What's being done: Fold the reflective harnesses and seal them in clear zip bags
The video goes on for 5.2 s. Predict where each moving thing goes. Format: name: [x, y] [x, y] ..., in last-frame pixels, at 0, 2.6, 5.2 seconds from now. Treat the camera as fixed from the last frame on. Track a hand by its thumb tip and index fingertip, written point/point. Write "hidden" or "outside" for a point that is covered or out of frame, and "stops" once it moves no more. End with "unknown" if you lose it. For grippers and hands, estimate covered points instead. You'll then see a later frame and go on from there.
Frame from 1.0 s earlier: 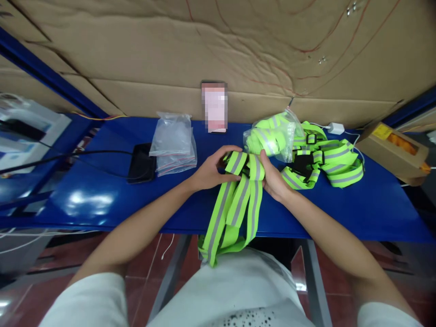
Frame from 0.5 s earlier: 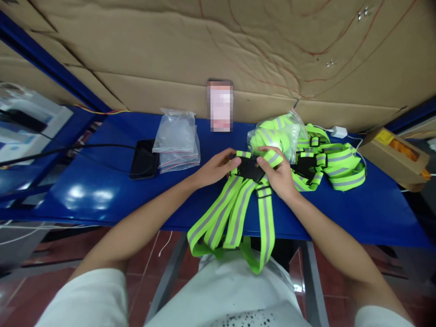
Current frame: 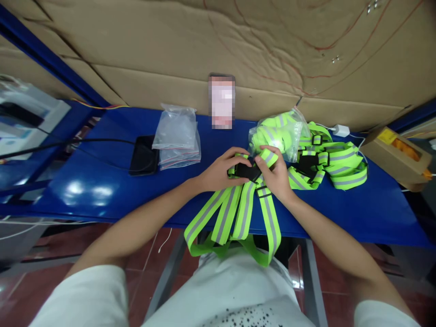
neon green reflective harness: [241, 207] [248, 181] [258, 193]
right hand: [259, 158]/[261, 147] outside [405, 82]/[330, 100]

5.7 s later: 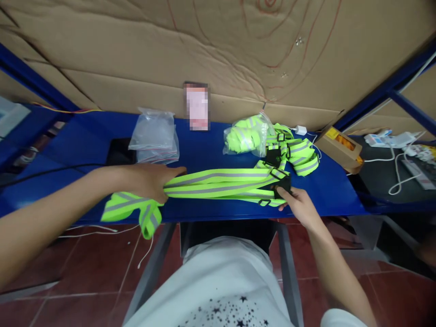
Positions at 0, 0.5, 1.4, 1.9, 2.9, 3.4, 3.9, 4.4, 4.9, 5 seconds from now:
neon green reflective harness: [208, 184] [220, 182] [230, 191] [213, 188] [203, 187] [195, 194] [200, 194] [206, 188] stops
left hand: [167, 197]/[187, 177] [173, 188]/[185, 155] [191, 192]/[197, 168] [277, 202]/[279, 187] [262, 204]/[267, 189] [261, 206]/[261, 185] [249, 207]/[250, 185] [250, 207]/[255, 187] [250, 209]/[259, 192] [250, 208]/[258, 189]
right hand: [277, 187]/[275, 194] [278, 195]/[284, 203] [299, 192]/[297, 197] [302, 191]/[301, 195] [276, 190]/[286, 178] [268, 188]/[264, 176] [263, 187]/[276, 176] [268, 186]/[278, 177] [268, 184]/[275, 175] [271, 183]/[276, 172]

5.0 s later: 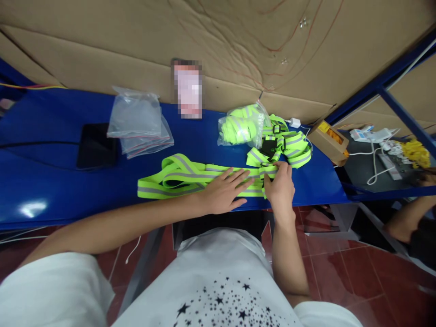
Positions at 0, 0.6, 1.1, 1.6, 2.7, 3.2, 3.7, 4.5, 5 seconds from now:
neon green reflective harness: [203, 178] [200, 179] [200, 176] [225, 174] [211, 184] [219, 184] [220, 182] [210, 186] [209, 190]
left hand: [246, 200]/[254, 181] [246, 199]/[247, 179] [245, 197]/[244, 173] [236, 193]/[237, 171] [175, 185]/[170, 175] [224, 192]/[225, 173] [222, 195]/[229, 181] [214, 215]/[216, 190] [208, 199]/[211, 182]
right hand: [267, 175]/[272, 164] [253, 176]/[260, 166] [247, 177]/[255, 166] [257, 169]/[260, 159] [235, 176]/[235, 169] [237, 176]/[237, 169] [239, 174]/[250, 162] [218, 189]/[212, 176] [217, 185]/[212, 176]

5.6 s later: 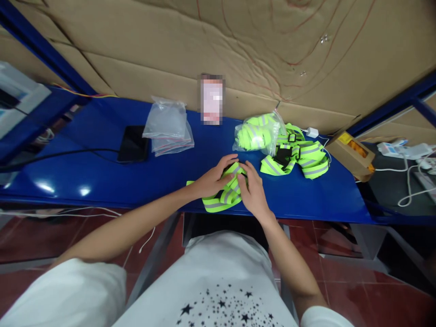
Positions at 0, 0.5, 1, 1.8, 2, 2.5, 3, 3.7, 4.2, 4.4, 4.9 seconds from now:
neon green reflective harness: [225, 191] [224, 188] [224, 176] [226, 176] [231, 179] [236, 162] [229, 163] [236, 159] [242, 165] [242, 167] [243, 169]
clear zip bag: [166, 119] [166, 119] [166, 119] [166, 119] [166, 119] [166, 119] [166, 119] [168, 121] [210, 151] [210, 149] [220, 133]
left hand: [236, 175]/[238, 156] [229, 185]/[237, 166] [218, 182]/[229, 177] [225, 184]/[229, 157] [229, 188]/[227, 155] [237, 164]/[237, 154] [228, 160]/[219, 140] [175, 133]/[176, 121] [228, 163]/[227, 162] [231, 156]/[226, 155] [236, 153]/[240, 153]
right hand: [239, 176]/[241, 163] [230, 183]/[231, 166] [242, 178]/[229, 169] [227, 178]/[232, 165] [229, 178]/[235, 170] [236, 161]/[241, 152] [222, 161]/[222, 155] [234, 159]/[231, 150] [239, 166]/[233, 156] [238, 168]/[233, 159] [239, 169]/[235, 150]

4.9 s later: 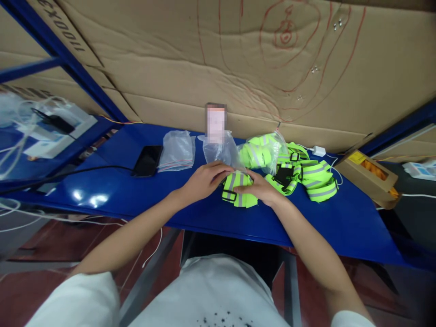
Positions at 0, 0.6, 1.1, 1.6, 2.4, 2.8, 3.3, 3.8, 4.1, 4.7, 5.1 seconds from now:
neon green reflective harness: [239, 189] [238, 184] [238, 180] [246, 169] [234, 174] [241, 173] [244, 180] [240, 180] [241, 182] [243, 185] [243, 191]
clear zip bag: [221, 153] [213, 149] [213, 159] [216, 149] [211, 156] [213, 151] [212, 172] [209, 175] [215, 174] [210, 182] [211, 190]
left hand: [230, 173]/[236, 173] [228, 174]/[229, 161] [237, 176]/[232, 164] [240, 165]/[240, 156] [232, 165]/[236, 166] [227, 156]/[236, 172] [230, 184]/[234, 166] [229, 175]/[236, 169] [231, 177]/[239, 170] [230, 175]/[230, 173] [234, 173]/[231, 175]
right hand: [233, 189]/[233, 169] [233, 183]/[235, 166] [236, 179]/[244, 166] [249, 166]/[255, 160] [233, 188]/[224, 166] [241, 177]/[238, 162] [243, 174]/[244, 166] [238, 177]/[240, 170] [240, 176]/[244, 171] [241, 178]/[244, 177] [242, 181]/[246, 184]

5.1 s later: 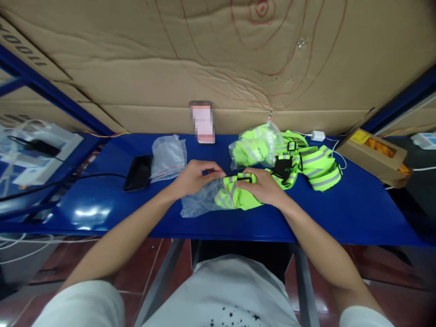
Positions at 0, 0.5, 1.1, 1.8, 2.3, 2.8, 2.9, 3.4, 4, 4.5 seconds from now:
neon green reflective harness: [239, 192] [239, 193] [241, 193] [235, 189] [228, 193] [225, 186] [223, 190] [219, 197] [215, 199] [214, 205]
clear zip bag: [205, 196] [206, 197] [209, 196] [210, 196] [204, 206] [208, 201] [208, 203] [210, 203] [209, 201] [210, 206]
left hand: [227, 174]/[225, 177] [225, 187]/[228, 178] [234, 177]/[229, 178] [237, 194]/[241, 170] [232, 198]/[240, 177] [230, 186]/[234, 167] [231, 189]/[235, 168] [231, 192]/[235, 168] [227, 175]/[231, 163] [227, 176]/[235, 168]
right hand: [236, 181]/[242, 183] [235, 182]/[243, 185] [238, 180]/[244, 186] [233, 182]/[233, 169] [229, 189]/[224, 181] [231, 175]/[231, 168] [229, 178]/[228, 172] [233, 183]/[224, 175] [230, 184]/[224, 176] [230, 185]/[225, 179]

